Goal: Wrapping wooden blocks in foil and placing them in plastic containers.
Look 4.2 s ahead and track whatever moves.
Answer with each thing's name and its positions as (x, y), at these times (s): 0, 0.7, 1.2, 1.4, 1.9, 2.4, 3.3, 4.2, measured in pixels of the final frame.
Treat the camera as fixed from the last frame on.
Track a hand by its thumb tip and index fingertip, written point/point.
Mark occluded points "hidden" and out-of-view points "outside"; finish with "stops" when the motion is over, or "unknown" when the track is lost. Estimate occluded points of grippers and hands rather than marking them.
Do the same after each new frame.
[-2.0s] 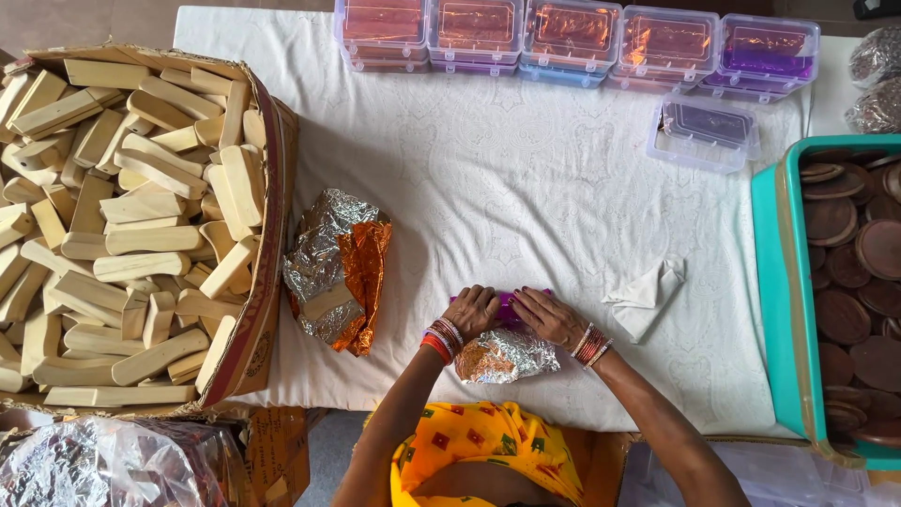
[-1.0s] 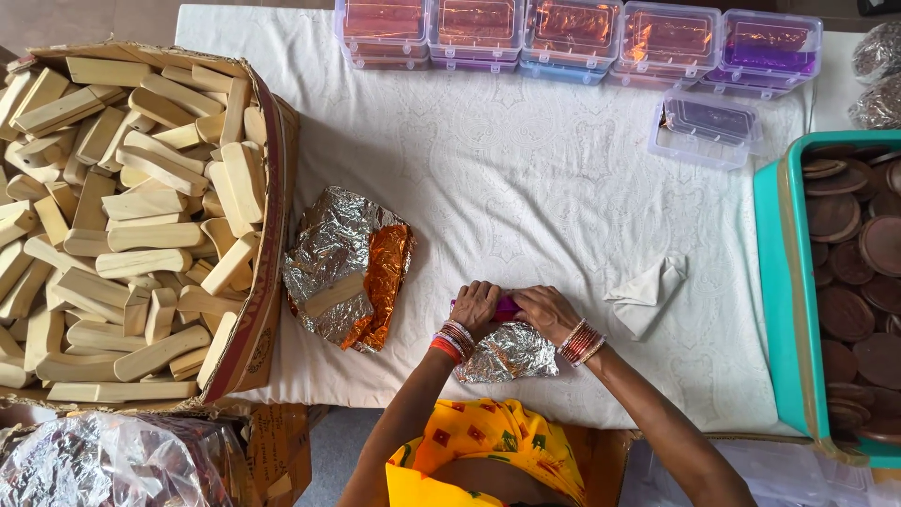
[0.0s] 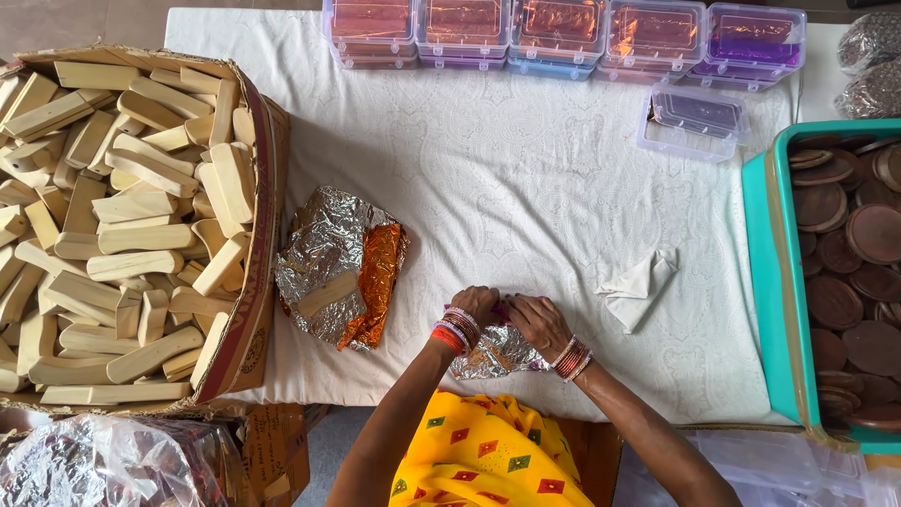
purple foil-wrapped block: (498, 313) (501, 331) (504, 338) (503, 339) (505, 341) (507, 363) (513, 368) (514, 347)
left hand: (503, 321)/(489, 308) (497, 335)/(492, 326) (500, 344)/(503, 331) (509, 354)/(501, 330) (498, 352)/(495, 332) (501, 361)/(502, 345) (504, 394)/(497, 366) (502, 367)/(494, 345)
right hand: (516, 317)/(507, 305) (514, 326)/(509, 311) (525, 337)/(514, 327) (525, 346)/(515, 336) (523, 350)/(518, 339) (522, 370)/(516, 354) (521, 382)/(518, 378) (661, 171)/(664, 145)

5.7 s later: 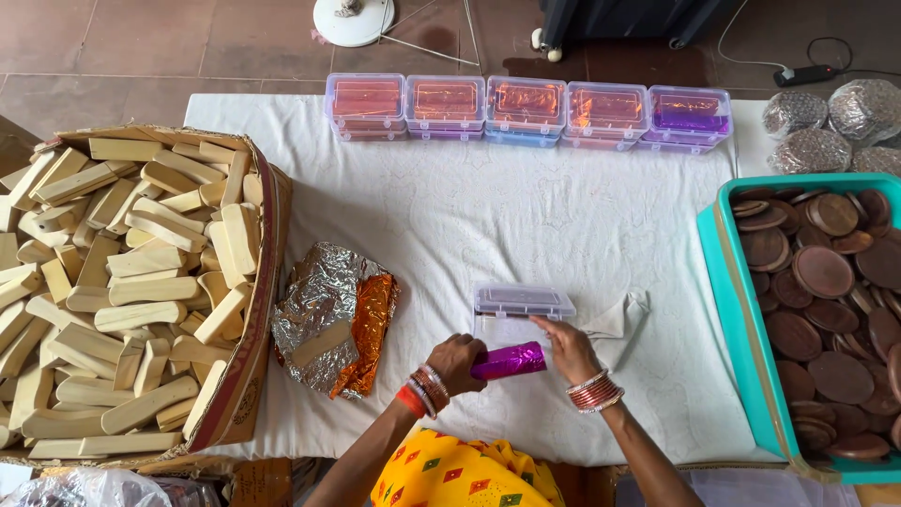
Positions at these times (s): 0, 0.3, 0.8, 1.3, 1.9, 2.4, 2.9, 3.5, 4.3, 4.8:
purple foil-wrapped block: (504, 362) (520, 332) (518, 330) (513, 331) (511, 335) (509, 335) (507, 335) (507, 334) (511, 330) (536, 311)
clear plastic container: (522, 315) (515, 314) (519, 312) (516, 314) (515, 315) (513, 316) (512, 316) (514, 315) (512, 317) (537, 300)
left hand: (483, 381)/(483, 356) (505, 343)/(509, 319) (505, 340)/(503, 325) (482, 362)/(500, 342) (472, 348)/(506, 322) (471, 338)/(474, 336) (468, 351)/(475, 336) (466, 341)/(465, 322) (477, 335)/(467, 317) (500, 325)/(489, 315)
right hand: (548, 334)/(534, 318) (558, 313)/(541, 295) (558, 321)/(546, 303) (543, 341)/(529, 321) (538, 337)/(532, 326) (539, 341)/(532, 326) (538, 340)/(531, 316) (542, 350)/(539, 336) (545, 341)/(557, 323) (554, 319)/(585, 309)

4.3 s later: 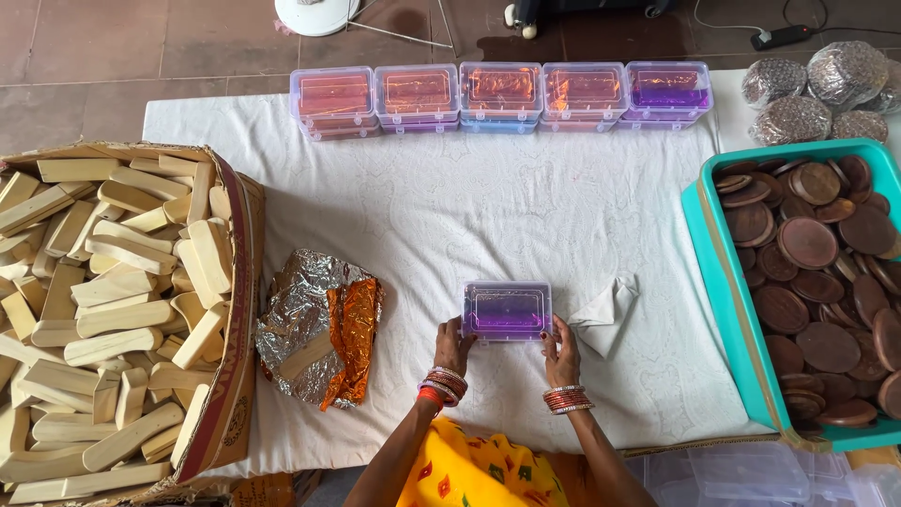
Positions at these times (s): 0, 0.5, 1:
purple foil-wrapped block: (507, 324) (531, 305) (557, 273)
clear plastic container: (507, 311) (531, 294) (556, 265)
left hand: (472, 332)/(462, 315) (495, 322)/(483, 311) (523, 301)/(507, 287)
right hand: (543, 333)/(553, 314) (549, 313)/(581, 299) (560, 278)/(564, 275)

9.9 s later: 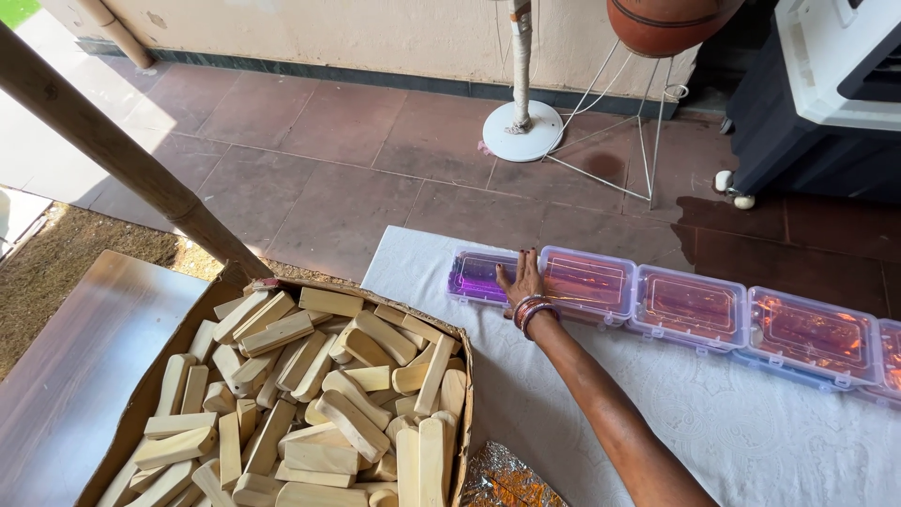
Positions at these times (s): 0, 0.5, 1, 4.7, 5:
purple foil-wrapped block: (481, 284) (464, 350) stops
clear plastic container: (489, 277) (466, 340) stops
pale wooden block: hidden hidden hidden (213, 423) (275, 402)
right hand: (507, 311)/(495, 264) outside/(639, 506) outside unknown

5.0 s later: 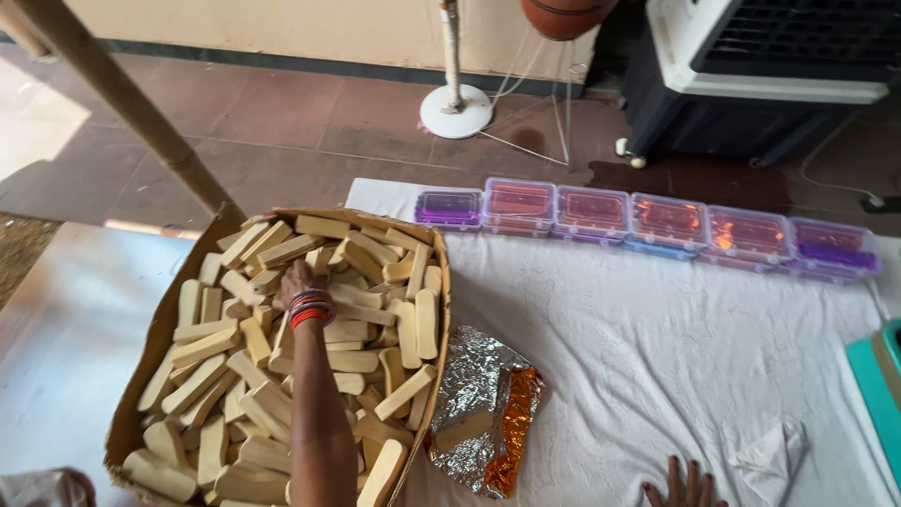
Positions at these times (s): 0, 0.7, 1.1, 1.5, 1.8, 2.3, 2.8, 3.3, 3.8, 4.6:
small white cloth: (770, 461) (770, 461) (770, 461) (770, 461) (770, 461) (773, 424) (661, 439) (645, 423) (637, 410) (660, 399)
pale wooden block: (310, 263) (450, 313) (557, 428) (529, 442) (531, 446) (573, 471) (596, 449) (594, 447) (596, 449) (618, 436)
pale wooden block: (321, 259) (455, 301) (561, 418) (545, 428) stops
left hand: (332, 275)/(309, 272) (466, 327)/(447, 317) (568, 440)/(555, 422) (538, 453)/(521, 434) (545, 440)/(524, 423) (563, 450)/(572, 439) (600, 419)/(617, 415) (610, 428)/(614, 406) (596, 407)/(609, 387) (600, 406)/(615, 391)
right hand: (651, 487)/(679, 462) (687, 471)/(711, 445) (717, 451)/(753, 426) (782, 506)/(822, 492) (770, 498)/(806, 486) (725, 433)/(739, 410) (640, 473)/(634, 435) (628, 460)/(616, 417) (624, 442)/(617, 404) (636, 426)/(637, 390)

